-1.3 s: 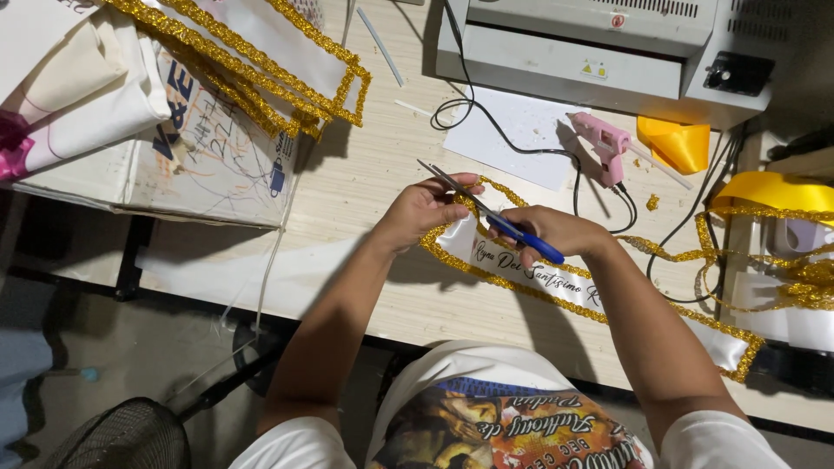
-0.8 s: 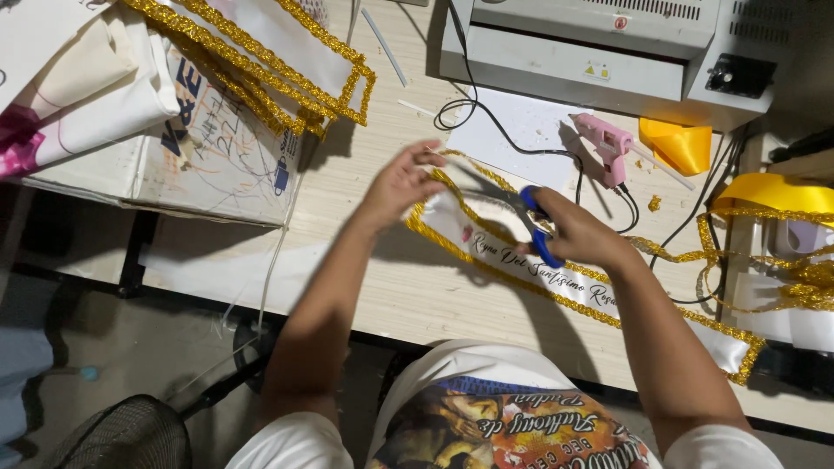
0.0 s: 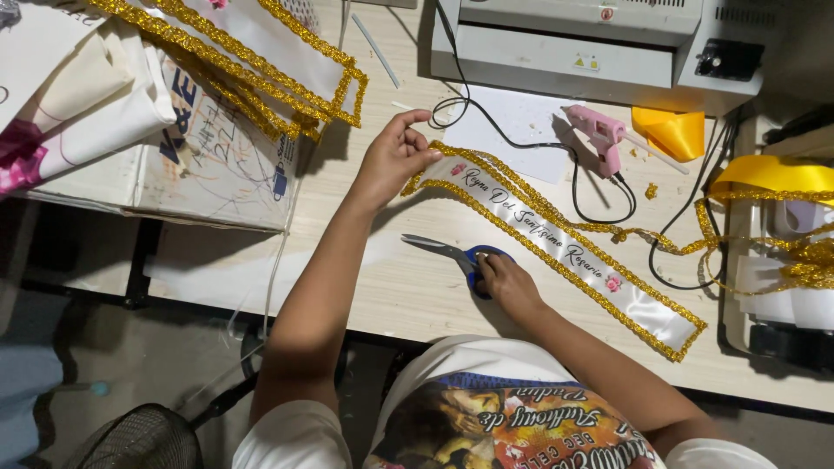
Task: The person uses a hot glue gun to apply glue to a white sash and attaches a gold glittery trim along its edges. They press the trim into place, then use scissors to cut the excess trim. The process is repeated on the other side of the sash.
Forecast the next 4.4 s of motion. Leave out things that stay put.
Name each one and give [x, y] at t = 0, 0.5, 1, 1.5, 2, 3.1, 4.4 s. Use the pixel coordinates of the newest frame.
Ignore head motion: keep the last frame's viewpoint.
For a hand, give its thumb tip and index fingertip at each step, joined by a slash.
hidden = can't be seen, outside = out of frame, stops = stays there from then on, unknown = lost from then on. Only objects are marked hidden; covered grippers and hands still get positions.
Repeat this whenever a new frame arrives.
left hand: [439, 156]/[433, 118] [481, 186]/[486, 137] [430, 156]/[431, 155] [466, 166]/[467, 175] [465, 168]/[468, 176] [470, 126]/[483, 83] unknown
right hand: [484, 281]/[481, 254] [486, 174]/[485, 164] [513, 145]/[507, 151] [523, 138]/[513, 143] [509, 143]/[509, 146] [584, 114]/[578, 124] [569, 146]/[558, 143]

